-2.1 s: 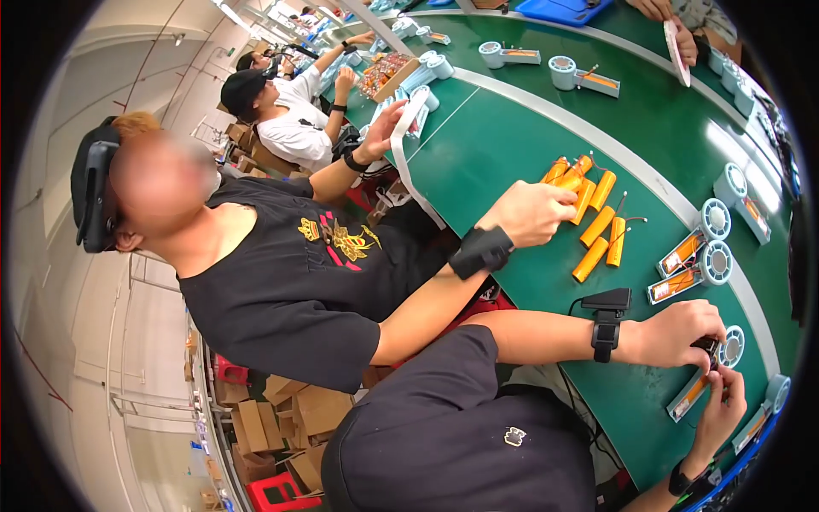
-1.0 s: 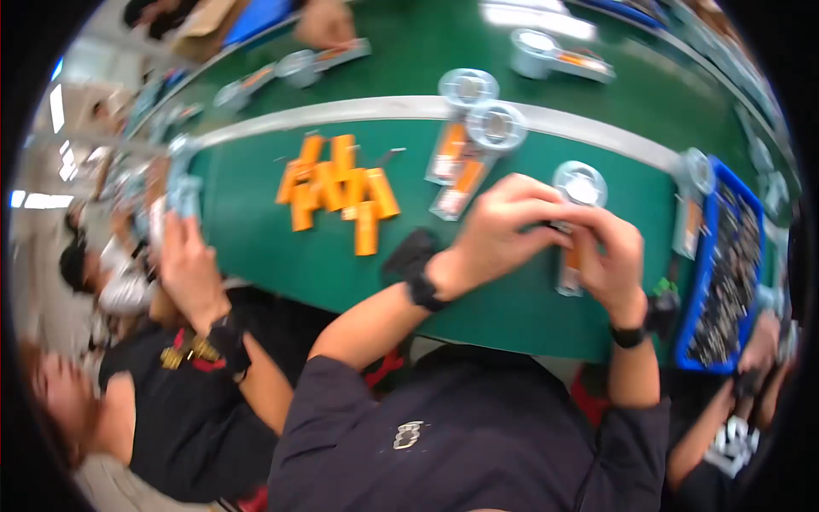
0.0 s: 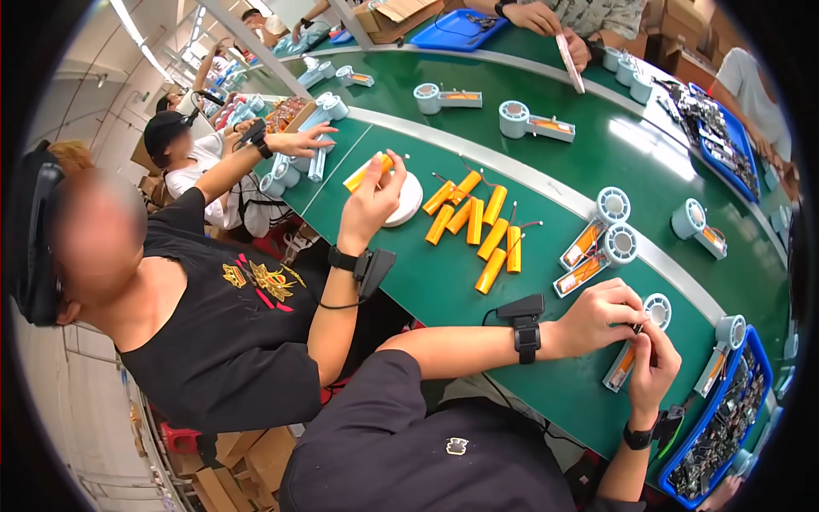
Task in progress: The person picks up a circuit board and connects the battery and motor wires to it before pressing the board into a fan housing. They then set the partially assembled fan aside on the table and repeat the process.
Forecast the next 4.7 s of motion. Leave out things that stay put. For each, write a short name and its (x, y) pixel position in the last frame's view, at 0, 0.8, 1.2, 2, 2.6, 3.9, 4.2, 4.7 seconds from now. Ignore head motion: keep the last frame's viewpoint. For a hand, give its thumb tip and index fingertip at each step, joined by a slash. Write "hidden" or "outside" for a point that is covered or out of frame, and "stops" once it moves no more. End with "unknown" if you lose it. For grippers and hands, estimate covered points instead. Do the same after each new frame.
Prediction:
small black circuit board: (637, 329) (619, 309) (620, 314) (639, 336) (625, 334) (630, 295) stops
left hand: (631, 335)/(642, 320) (618, 320)/(630, 298) (621, 322)/(636, 301) (627, 353)/(642, 340) (623, 354)/(644, 334) (632, 347)/(639, 339) stops
right hand: (643, 332)/(643, 317) (635, 355)/(647, 343) (637, 352)/(645, 350) (653, 342)/(653, 334) (632, 345)/(635, 332) (644, 345)/(640, 333) (641, 350)/(637, 338) (636, 354)/(631, 342)

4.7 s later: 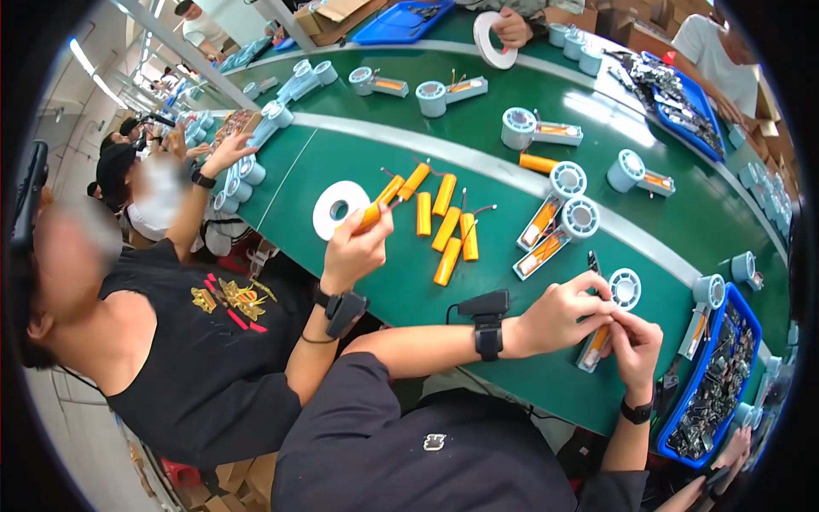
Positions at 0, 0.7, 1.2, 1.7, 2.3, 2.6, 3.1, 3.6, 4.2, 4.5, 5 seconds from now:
light blue fan housing: (612, 311) (612, 311) (612, 311) (612, 311) (612, 311) (612, 311) (622, 326) (626, 333) (619, 343) (622, 342) (615, 329)
small black circuit board: (595, 269) (597, 274) (597, 273) (609, 314) (615, 319) (618, 321) (641, 338) (637, 327) (636, 333) (639, 327) (630, 305)
orange cylindrical battery: (537, 164) (537, 164) (537, 164) (607, 192) (491, 188) (485, 199) stops
left hand: (604, 326)/(612, 317) (602, 323)/(609, 317) (609, 321)/(616, 309) (614, 326)/(619, 311) (607, 314)/(615, 298) (609, 328)/(614, 311) (620, 347)/(628, 337) (623, 324)/(632, 320) (621, 326)/(619, 324) (621, 325)/(622, 319) (619, 318)/(618, 301)
right hand: (613, 328)/(607, 316) (606, 329)/(603, 315) (636, 302)/(630, 293) (617, 191)/(614, 183) (501, 188)/(497, 177) (543, 207)/(538, 187) (624, 346)/(624, 335) (638, 344)/(646, 338) (625, 349)/(634, 345) (641, 335)/(649, 328) (627, 309)/(623, 297)

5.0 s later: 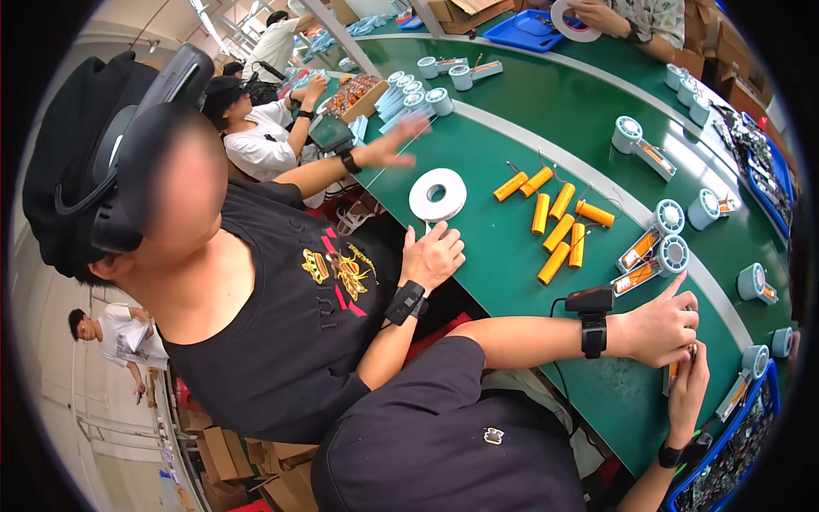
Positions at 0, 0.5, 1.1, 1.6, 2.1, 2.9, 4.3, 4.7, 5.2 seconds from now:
light blue fan housing: (673, 369) (672, 319) (680, 338) (680, 346) (676, 349) (714, 283) hidden (765, 247) (771, 248)
small black circuit board: (690, 351) (689, 350) (687, 349) (683, 361) (677, 370) (721, 306) hidden (767, 268) (774, 267)
light blue fan housing: (640, 143) (640, 143) (640, 143) (640, 143) (640, 143) (640, 143) (646, 167) (591, 189) (589, 175)
left hand: (678, 359)/(682, 343) (665, 341)/(668, 336) (663, 337)/(670, 330) (661, 348)/(663, 341) (664, 351)/(664, 345) (668, 357)/(684, 347) (650, 384)/(653, 376) (651, 385)/(651, 377) (651, 370)/(658, 369)
right hand: (687, 354)/(686, 342) (673, 358)/(677, 339) (678, 362)/(688, 338) (671, 363)/(680, 350) (672, 382)/(676, 355) (725, 314)/(727, 296) (659, 190)/(659, 174) (610, 203)/(617, 193) (769, 272)/(776, 274)

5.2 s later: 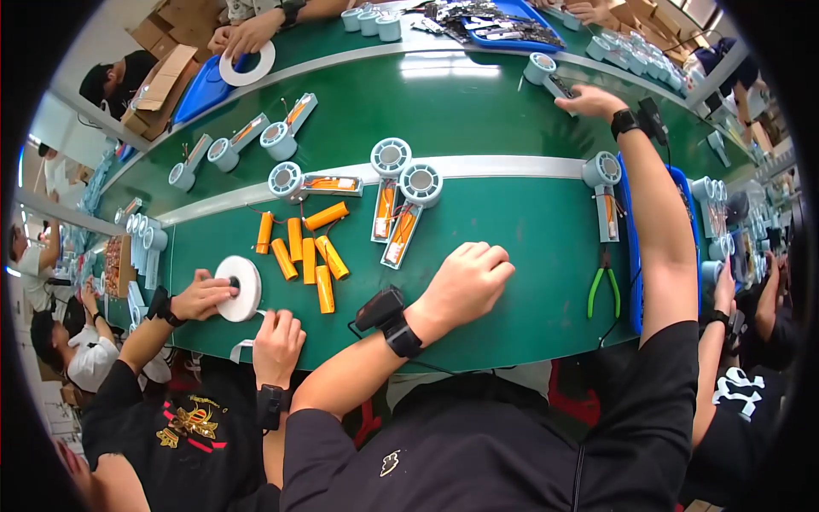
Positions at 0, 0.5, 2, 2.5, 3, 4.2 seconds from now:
light blue fan housing: (548, 74) (511, 89) (565, 103) stops
small black circuit board: (562, 87) (526, 99) hidden (614, 135) (614, 135) hidden
light blue fan housing: (287, 131) (287, 131) (484, 184) (519, 228) (521, 221) (512, 220)
small black circuit board: hidden hidden hidden hidden (633, 178) (522, 218)
left hand: (502, 279)/(507, 274) (505, 274)/(506, 270) (486, 250)/(498, 244) (490, 261)/(500, 248) (516, 279)/(527, 257) (505, 239)/(511, 222)
right hand: (560, 94)/(570, 88) (530, 107)/(544, 102) (472, 134)/(506, 129) (506, 192)/(535, 173) (628, 183)/(631, 180) (536, 212)/(533, 201)

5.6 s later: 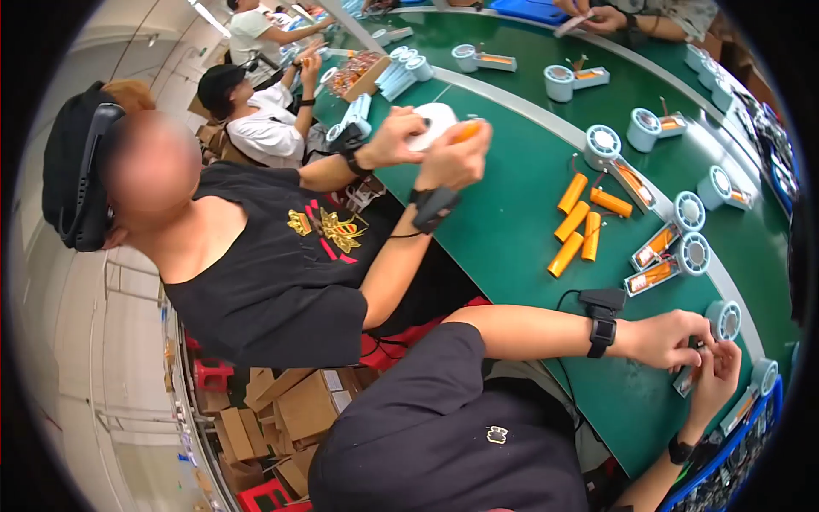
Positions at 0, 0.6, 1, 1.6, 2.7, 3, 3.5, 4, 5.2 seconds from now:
small black circuit board: (697, 344) (702, 347) (684, 321) (689, 324) (701, 337) (695, 348) (691, 335) (697, 342) (697, 339)
left hand: (693, 356)/(704, 342) (688, 366)/(697, 357) (680, 333)/(703, 310) (678, 336)/(702, 323) (690, 347)/(707, 333) (688, 357)/(708, 343) (682, 344)/(705, 332) (688, 352)/(707, 337) (687, 349)/(704, 335)
right hand: (708, 352)/(716, 344) (707, 352)/(715, 346) (696, 364)/(701, 368) (698, 335)/(703, 327) (707, 343)/(704, 331) (703, 351)/(702, 338) (697, 349)/(698, 336) (701, 350)/(703, 337) (705, 345)/(707, 331)

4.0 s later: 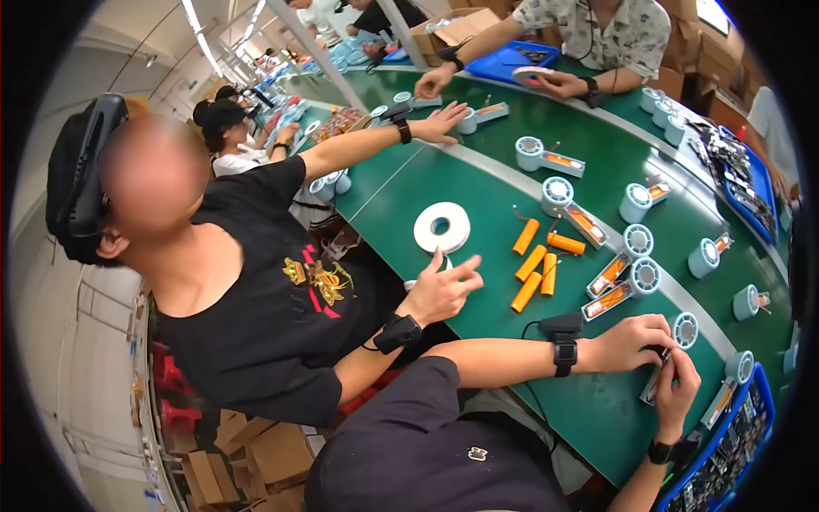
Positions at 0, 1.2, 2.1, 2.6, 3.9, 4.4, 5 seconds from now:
small black circuit board: (663, 353) (662, 350) (655, 352) (658, 351) (652, 359) (649, 367) (647, 359)
left hand: (655, 363)/(671, 346) (653, 361)/(668, 344) (646, 359)/(666, 343) (646, 353)/(663, 345) (655, 370)/(667, 357) (641, 382)/(654, 370) (642, 363)/(659, 351)
right hand: (668, 360)/(668, 348) (671, 355)/(672, 342) (662, 359)/(665, 343) (651, 359)/(658, 344) (453, 409)/(439, 401) (680, 340)/(685, 316) (668, 341)/(671, 322)

